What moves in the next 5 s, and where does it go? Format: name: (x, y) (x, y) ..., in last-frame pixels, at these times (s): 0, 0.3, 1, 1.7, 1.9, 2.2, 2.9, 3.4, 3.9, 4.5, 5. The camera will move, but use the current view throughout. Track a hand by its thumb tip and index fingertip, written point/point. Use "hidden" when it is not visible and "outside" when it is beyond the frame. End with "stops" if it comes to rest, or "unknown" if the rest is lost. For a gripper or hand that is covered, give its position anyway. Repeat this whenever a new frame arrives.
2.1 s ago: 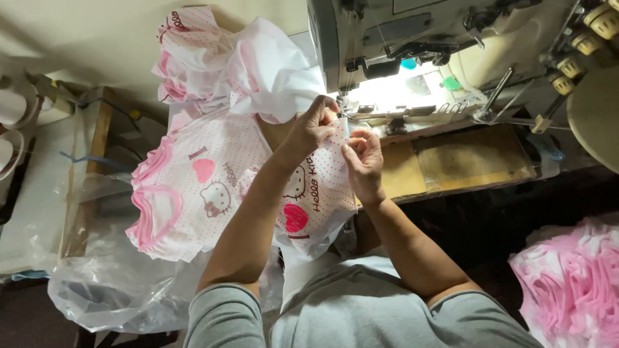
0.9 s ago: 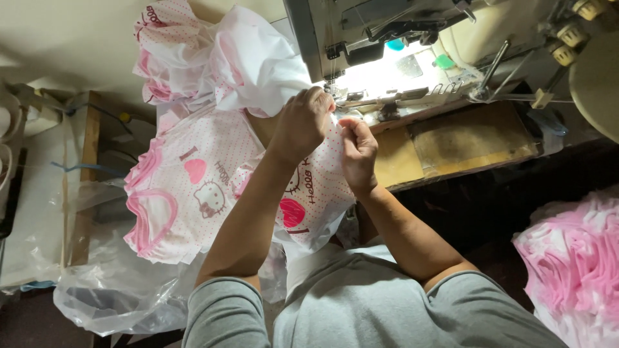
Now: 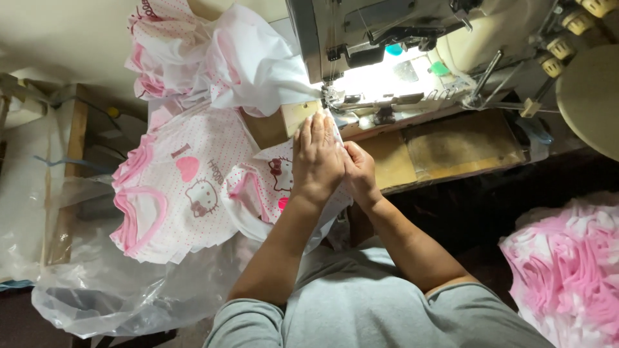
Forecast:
pink and white Hello Kitty shirt: (282, 184) (279, 183) (300, 178) (313, 174) (309, 168) (303, 159) (316, 164) (315, 165) (309, 165) (313, 154) (306, 132)
left hand: (337, 143)/(328, 117) (340, 134)/(332, 109) (327, 131)/(321, 112) (280, 181)/(290, 171) (273, 159)/(284, 153) (258, 128)/(273, 121) (295, 219)/(313, 210) (297, 220)/(313, 217) (297, 221)/(312, 217) (299, 187)/(313, 176) (281, 124)/(294, 113)
right hand: (342, 145)/(334, 153) (345, 140)/(338, 148) (347, 133)/(344, 139) (343, 150)/(346, 163) (344, 147)/(346, 160) (342, 142)/(345, 154) (349, 157)/(356, 140) (351, 150)/(341, 159) (350, 142)/(342, 145) (347, 136)/(344, 147) (344, 132)/(343, 144)

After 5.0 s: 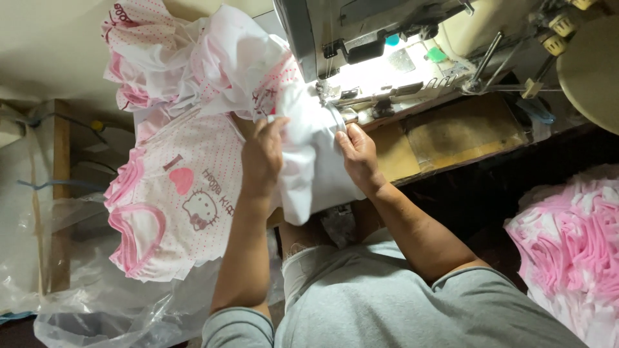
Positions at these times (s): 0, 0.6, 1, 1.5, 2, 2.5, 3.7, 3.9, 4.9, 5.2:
pink and white Hello Kitty shirt: (300, 135) (281, 101) (267, 104) (229, 101) stops
pink and white Hello Kitty shirt: (182, 195) (182, 195) (182, 195) (182, 195) (175, 205) (288, 281) (312, 185) (314, 186) (316, 170) (302, 171)
left hand: (272, 129)/(285, 117) (336, 142)/(338, 125) (239, 118)/(239, 112) (221, 147)/(219, 144) (252, 211)/(254, 201) (224, 340)/(231, 327) (308, 127)/(324, 117) (313, 120)/(329, 116) (310, 160)/(308, 147) (254, 178)/(267, 176)
right hand: (338, 131)/(339, 143) (341, 128)/(341, 144) (345, 150)/(342, 152) (339, 161)/(337, 162) (266, 203)/(243, 188) (358, 259)/(360, 272) (341, 130)/(334, 131) (336, 137)/(333, 150) (340, 136)/(340, 148) (341, 136)/(339, 150)

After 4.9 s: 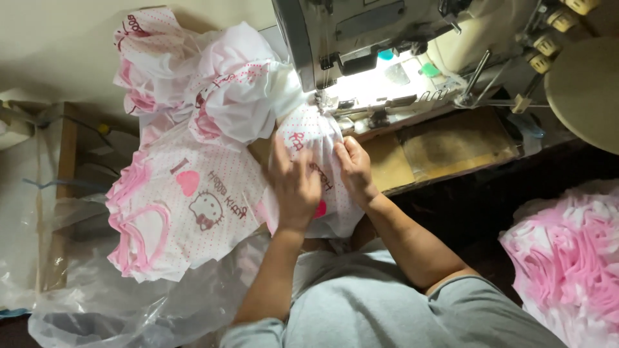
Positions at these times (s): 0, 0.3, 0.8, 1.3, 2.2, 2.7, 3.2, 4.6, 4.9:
pink and white Hello Kitty shirt: (314, 174) (300, 175) (300, 167) (292, 162) (307, 160) stops
left hand: (309, 163)/(306, 151) (254, 180)/(267, 179) (267, 136)/(279, 142) (316, 207)/(312, 189) (291, 183)/(306, 163) (283, 179)/(296, 156) (304, 91)/(301, 86) (298, 93)/(292, 74) (298, 94)/(291, 74)
right hand: (338, 142)/(337, 154) (338, 142)/(336, 155) (339, 141)/(335, 152) (338, 142)/(335, 153) (343, 140)/(344, 151) (342, 140)/(342, 151) (339, 143)/(342, 156) (334, 153)/(341, 165) (335, 152)/(345, 165)

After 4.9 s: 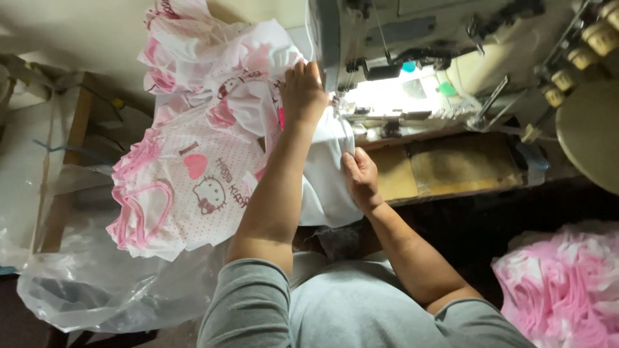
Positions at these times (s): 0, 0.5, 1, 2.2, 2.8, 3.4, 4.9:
pink and white Hello Kitty shirt: (319, 155) (317, 156) (317, 155) (312, 131) (298, 111) (256, 73) (242, 75)
pink and white Hello Kitty shirt: (190, 182) (190, 182) (190, 182) (190, 182) (190, 182) (190, 182) (289, 239)
left hand: (319, 93)/(314, 73) (300, 199)/(308, 189) (291, 205)/(305, 194) (288, 149)/(291, 127) (318, 127)/(319, 102) (197, 47)/(180, 36) (193, 211)/(198, 209)
right hand: (347, 154)/(355, 168) (352, 155)/(353, 163) (352, 152)/(352, 160) (352, 146)/(351, 156) (355, 147)/(351, 155) (353, 174)/(352, 173) (378, 163)/(383, 169)

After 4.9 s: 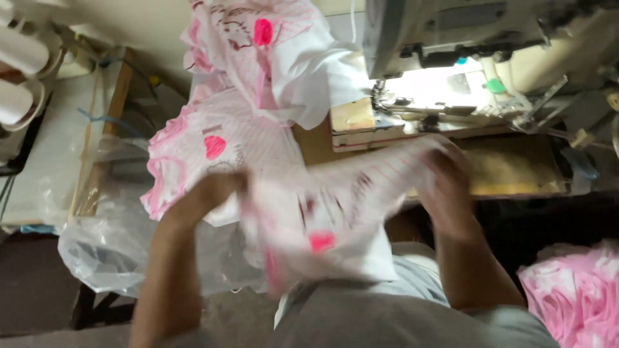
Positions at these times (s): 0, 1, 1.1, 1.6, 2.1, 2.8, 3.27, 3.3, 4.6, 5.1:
pink and white Hello Kitty shirt: (329, 213) (359, 170) (360, 170) (340, 163) (359, 164) (356, 177) (365, 183) (366, 183) (356, 159) (361, 139)
left hand: (230, 183)/(232, 183) (375, 110)/(383, 117) (379, 115)/(385, 114) (390, 130)/(385, 103) (347, 219)/(355, 204) (312, 192)/(328, 172) (325, 205)/(343, 192) (323, 204)/(341, 192) (307, 158)/(324, 153) (340, 185)/(347, 176)
right hand: (421, 148)/(425, 154) (386, 135)/(379, 142) (380, 141)/(377, 150) (395, 137)/(386, 144) (387, 145)/(385, 144) (392, 161)/(401, 152) (387, 165)/(396, 154) (388, 165)/(397, 154) (388, 151)/(386, 161) (389, 131)/(386, 144)

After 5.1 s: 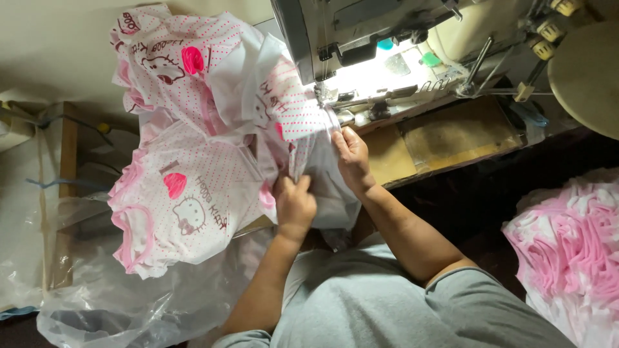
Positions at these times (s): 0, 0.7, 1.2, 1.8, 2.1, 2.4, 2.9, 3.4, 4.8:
pink and white Hello Kitty shirt: (305, 150) (310, 157) (312, 154) (311, 156) (312, 154) (315, 154) (307, 154) (306, 160) (284, 119)
left hand: (305, 194)/(309, 184) (277, 221)/(283, 215) (290, 155)/(297, 139) (299, 90)/(293, 72) (292, 88)/(292, 70) (290, 86)/(293, 74) (298, 216)/(313, 201) (289, 236)/(287, 226) (335, 152)/(334, 133)
right hand: (336, 131)/(337, 145) (344, 145)/(344, 140) (346, 161)/(347, 145) (350, 161)/(348, 155) (350, 162)/(347, 154) (347, 157)/(346, 147) (350, 161)/(352, 145) (351, 164)/(353, 151) (337, 131)/(337, 146)

